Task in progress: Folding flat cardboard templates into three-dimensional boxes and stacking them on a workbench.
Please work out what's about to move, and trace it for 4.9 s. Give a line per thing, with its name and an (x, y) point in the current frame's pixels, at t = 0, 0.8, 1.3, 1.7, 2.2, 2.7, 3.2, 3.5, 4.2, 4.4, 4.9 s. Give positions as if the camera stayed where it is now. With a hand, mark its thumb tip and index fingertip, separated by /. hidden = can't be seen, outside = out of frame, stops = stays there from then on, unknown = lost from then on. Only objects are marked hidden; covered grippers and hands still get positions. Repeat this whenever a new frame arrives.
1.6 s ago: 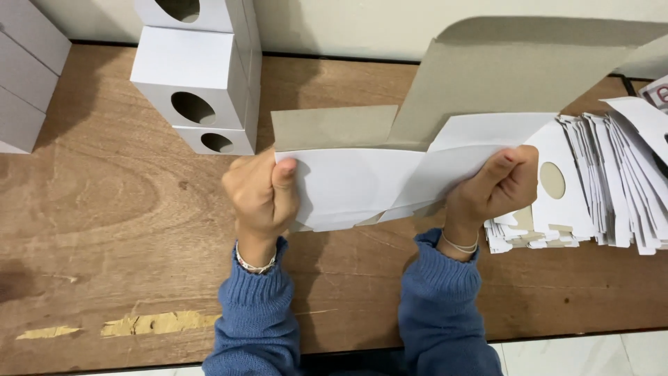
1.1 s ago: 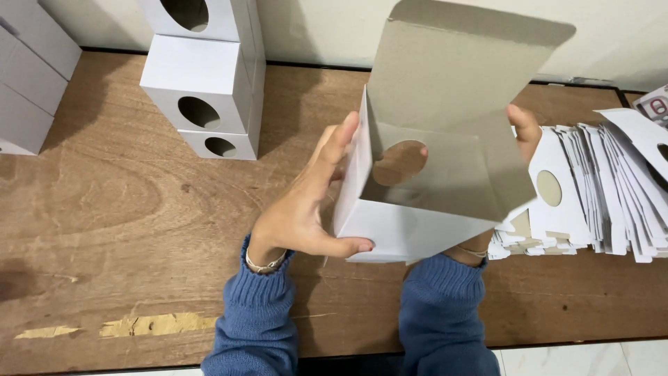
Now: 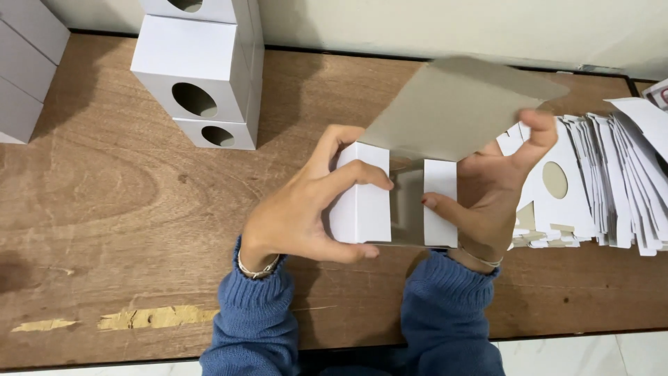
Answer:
white cardboard box with round hole: (402, 193) (380, 190) (364, 189) (363, 197) (363, 188) (363, 186) (438, 114) (416, 152) (426, 160) (418, 114) (423, 162)
left hand: (378, 252)/(387, 188) (369, 220)/(346, 127) (360, 206)/(349, 109) (350, 193)/(358, 126) (378, 194)/(373, 131) (398, 213)/(376, 115) (385, 201)/(335, 102) (383, 224)/(368, 136) (390, 215)/(395, 156) (389, 176)/(381, 156) (374, 226)/(367, 226)
right hand: (420, 188)/(516, 122) (450, 219)/(443, 204) (442, 237)/(420, 211) (459, 221)/(419, 191) (389, 226)/(387, 172) (387, 213)/(383, 136) (456, 180)/(472, 125) (436, 193)/(474, 114) (478, 211)/(506, 146) (445, 238)/(555, 108) (482, 187)/(504, 172)

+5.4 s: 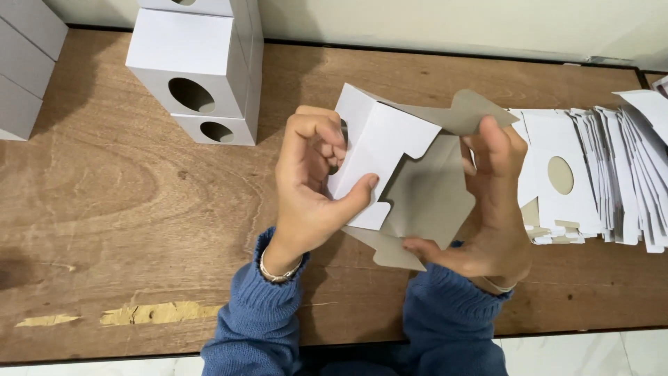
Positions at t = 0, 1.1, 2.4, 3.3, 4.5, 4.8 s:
white cardboard box with round hole: (402, 167) (375, 137) (371, 140) (398, 131) outside outside
left hand: (372, 172)/(337, 145) (361, 172)/(352, 184) (359, 200)/(321, 192) (361, 204)/(343, 133) (91, 68)/(57, 37) (122, 64)/(90, 26)
right hand: (406, 244)/(487, 119) (381, 176)/(440, 160) (438, 176)/(481, 106) (402, 204)/(473, 107) (213, 73)/(226, 1) (220, 72)/(236, 5)

